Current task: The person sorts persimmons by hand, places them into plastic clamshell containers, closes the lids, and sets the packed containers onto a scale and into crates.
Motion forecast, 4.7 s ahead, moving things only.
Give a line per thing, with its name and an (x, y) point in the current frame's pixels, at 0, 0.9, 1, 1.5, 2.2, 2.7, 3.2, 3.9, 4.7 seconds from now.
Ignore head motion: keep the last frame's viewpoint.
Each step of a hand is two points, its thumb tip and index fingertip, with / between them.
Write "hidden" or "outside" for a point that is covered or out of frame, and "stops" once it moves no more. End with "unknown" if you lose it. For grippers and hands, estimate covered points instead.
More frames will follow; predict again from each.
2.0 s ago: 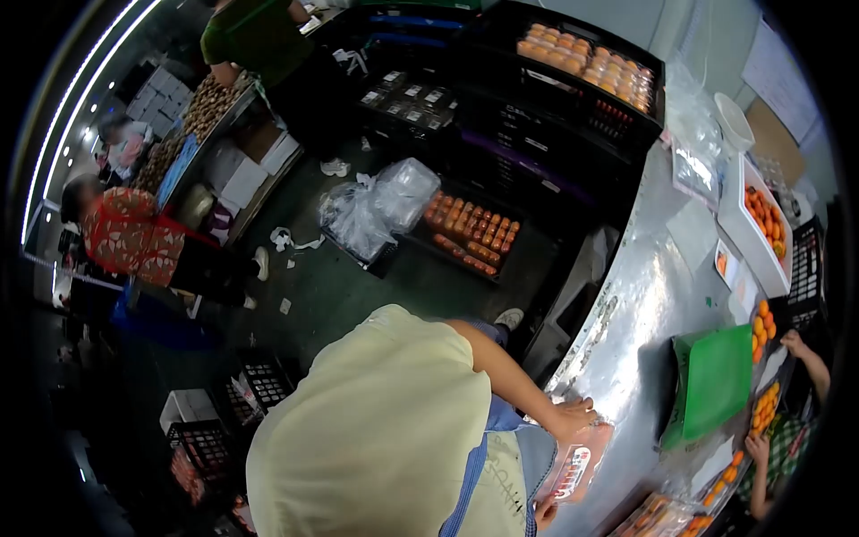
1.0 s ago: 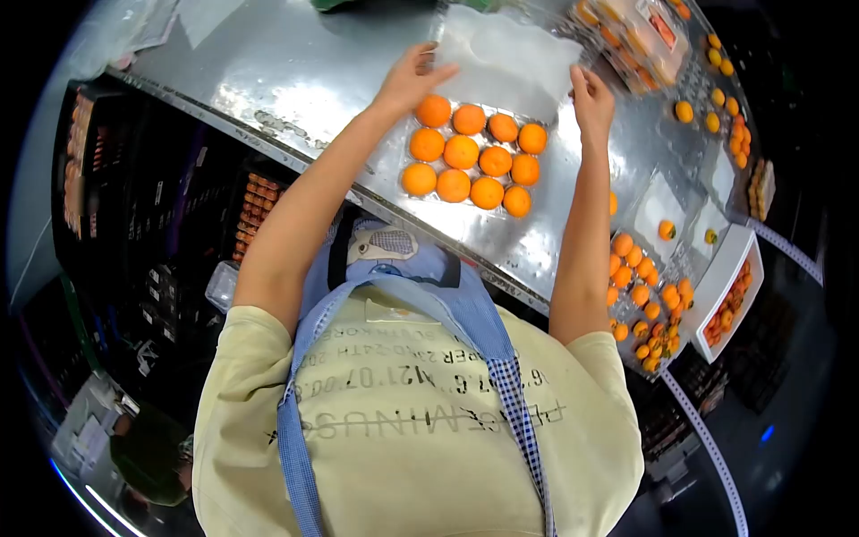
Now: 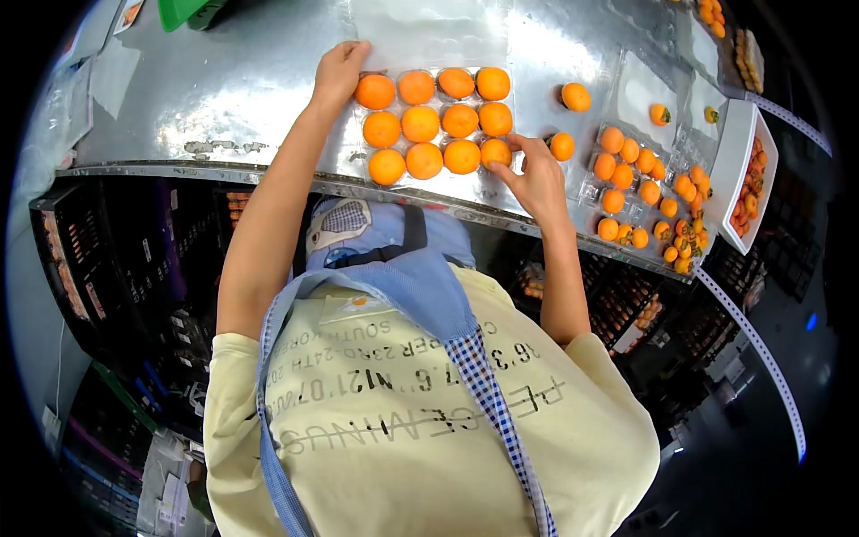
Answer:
left hand: (365, 45)/(363, 48) (368, 46)/(362, 47) (367, 46)/(362, 47) (367, 46)/(365, 49) (368, 45)/(363, 45) (366, 47)/(369, 49) (365, 43)/(368, 48) (373, 47)/(370, 50) (343, 103)/(372, 80)
right hand: (495, 164)/(511, 141) (495, 174)/(505, 144) (494, 172)/(505, 145) (462, 138)/(465, 113) (448, 136)/(455, 106) (376, 119)/(375, 86) (391, 87)/(393, 59) (384, 71)/(389, 44) (571, 113)/(556, 105)

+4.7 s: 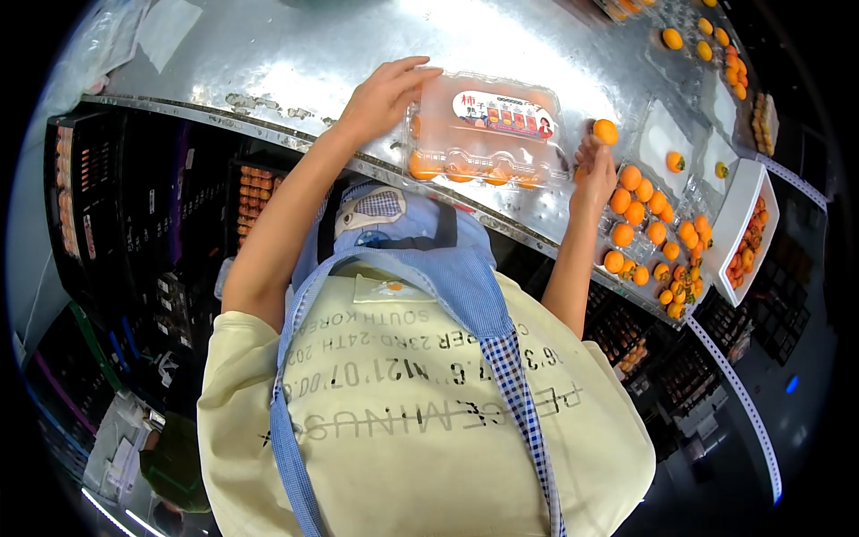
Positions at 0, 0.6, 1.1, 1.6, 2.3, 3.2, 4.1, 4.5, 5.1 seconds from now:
full labelled clamshell of persimmons: (489, 132) (478, 128) (483, 100) (495, 100) (472, 103) (457, 106) (434, 122) (433, 119) (311, 108)
left hand: (403, 90)/(436, 75) (417, 157)/(400, 126) (427, 134)/(429, 135) (422, 107)/(427, 109) (405, 102)/(412, 105) (345, 87)/(342, 92) (364, 98)/(350, 110) (380, 69)/(371, 80) (257, 145)/(269, 115)
right hand: (602, 145)/(589, 136) (532, 171)/(532, 167) (519, 156)/(520, 154) (507, 155)/(514, 150) (478, 148)/(463, 146) (501, 174)/(494, 181) (470, 163)/(471, 174) (509, 131)/(504, 134) (394, 43)/(389, 19)

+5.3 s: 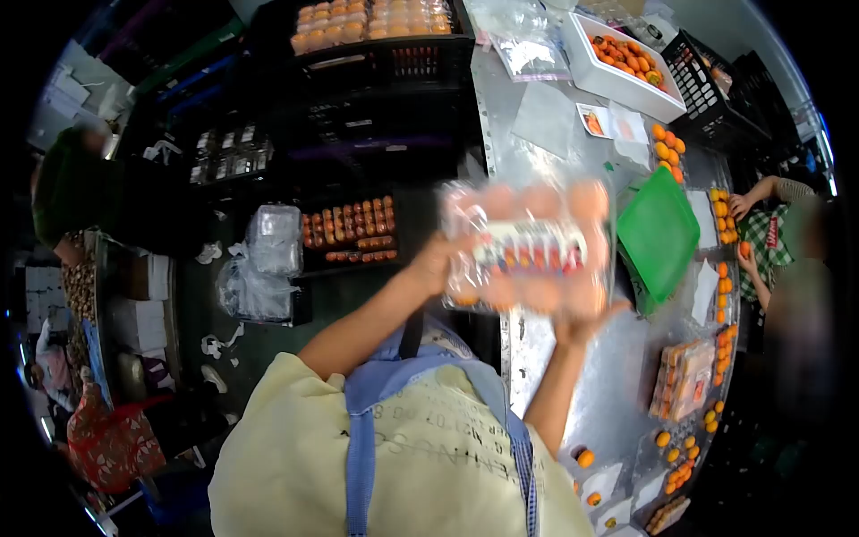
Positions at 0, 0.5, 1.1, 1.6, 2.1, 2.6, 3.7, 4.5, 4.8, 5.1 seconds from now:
full labelled clamshell of persimmons: (528, 248) (402, 88) outside (328, 50) (316, 40) (312, 41) hidden hidden hidden hidden
left hand: (475, 239)/(486, 225) (367, 117)/(378, 110) (292, 52)/(291, 55) (297, 49)/(296, 52) (295, 49)/(293, 51) (298, 51)/(296, 57) (512, 392)/(521, 391) (544, 441)/(550, 445) (537, 455)/(538, 458) (548, 461)/(552, 457)
right hand: (626, 303)/(582, 255) (428, 100)/(438, 94) outside (318, 59)/(311, 46) (310, 39)/(304, 22) (425, 111)/(421, 109) outside outside outside outside

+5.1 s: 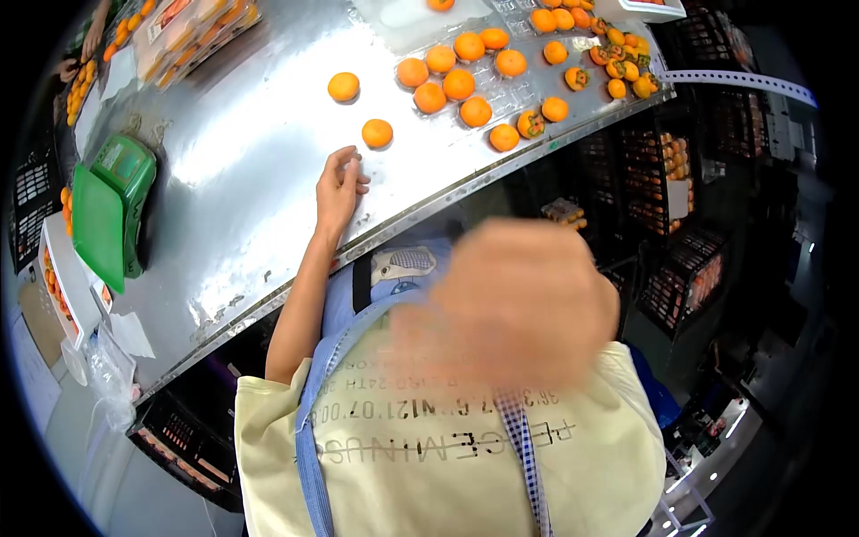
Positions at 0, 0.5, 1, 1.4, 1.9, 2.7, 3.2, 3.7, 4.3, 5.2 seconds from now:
partly filled clear clamshell: (468, 81) (468, 81) (469, 80) (439, 92) (355, 161) stops
orange persimmon with dark calyx: (377, 133) (383, 126) hidden hidden hidden (434, 73) (421, 58) stops
round yellow-orange persimmon: (344, 87) (344, 87) (344, 85) (320, 90) (227, 173) (410, 50) (357, 44) stops
orange persimmon with green calyx: (412, 72) (412, 72) (412, 72) (412, 72) (412, 72) (412, 72) (293, 168) (290, 178) (322, 163) (344, 155)
left hand: (357, 163)/(354, 151) (403, 118)/(372, 105) (365, 81)/(321, 72) (338, 91)/(311, 78) (237, 156)/(227, 165) (441, 52)/(426, 64) (297, 169)/(285, 148) (297, 177)/(277, 153) (290, 176)/(327, 140) (334, 168)/(329, 134)
right hand: (418, 345)/(408, 328) (568, 107)/(564, 99) (523, 53)/(515, 47) (489, 57)/(483, 52) (407, 116)/(401, 106) (440, 59)/(438, 52) (437, 52)/(431, 42) (399, 92)/(388, 90) (340, 182)/(312, 139) (353, 169)/(335, 140)

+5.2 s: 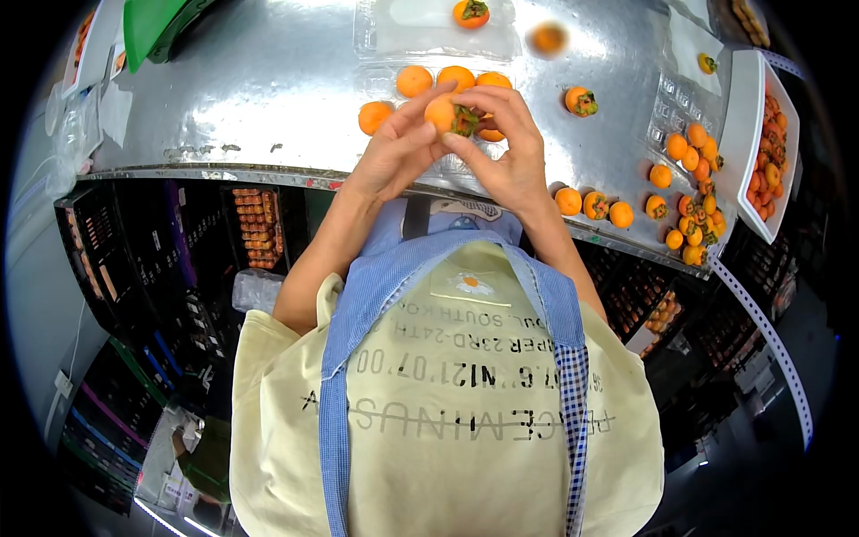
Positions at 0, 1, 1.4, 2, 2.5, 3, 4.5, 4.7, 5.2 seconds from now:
orange persimmon with green calyx: (450, 115) (467, 128) (457, 118) (456, 124) (442, 129) (366, 83) (377, 79) stops
orange persimmon with broad calyx: (413, 82) (413, 82) (413, 82) (413, 82) (413, 82) (413, 82) (417, 82) (417, 83) (425, 64)
left hand: (434, 123)/(450, 84) (474, 155)/(468, 103) (469, 146)/(462, 89) (470, 139)/(466, 94) (404, 98)/(460, 112) (379, 95)/(361, 68) (370, 73)/(364, 71) (383, 87)/(363, 71) (390, 85)/(377, 58)
right hand: (450, 140)/(459, 101) (467, 116)/(458, 105) (471, 118)/(457, 102) (469, 117)/(461, 106) (439, 156)/(450, 105) (482, 125)/(489, 95) (414, 94)/(421, 71) (414, 94)/(420, 67) (418, 89)/(424, 47)

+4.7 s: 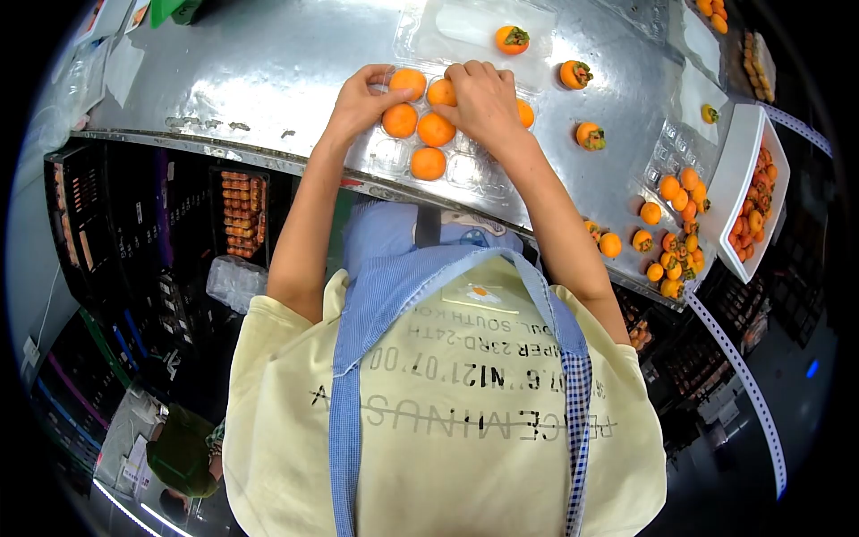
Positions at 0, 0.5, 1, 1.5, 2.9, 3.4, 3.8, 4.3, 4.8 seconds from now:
orange persimmon with broad calyx: (443, 94) (462, 79) (490, 118) (497, 125) (475, 129) (444, 93) stops
plump orange persimmon: (488, 101) (488, 101) (488, 101) (488, 101) (488, 101) (486, 101) (484, 101) (482, 102) (489, 129)
left hand: (413, 92)/(391, 73) (432, 93)/(419, 64) (481, 142)/(473, 93) (481, 145)/(489, 96) (446, 102)/(491, 128) (366, 107)/(371, 103) (384, 114)/(390, 109) (393, 108)/(398, 103) (454, 120)/(499, 117)
right hand: (442, 105)/(453, 80) (458, 102)/(469, 63) (482, 151)/(507, 98) (491, 144)/(512, 105) (473, 146)/(483, 109) (441, 101)/(455, 74) (439, 103)/(451, 78) (481, 118)/(488, 86) (477, 164)/(513, 106)

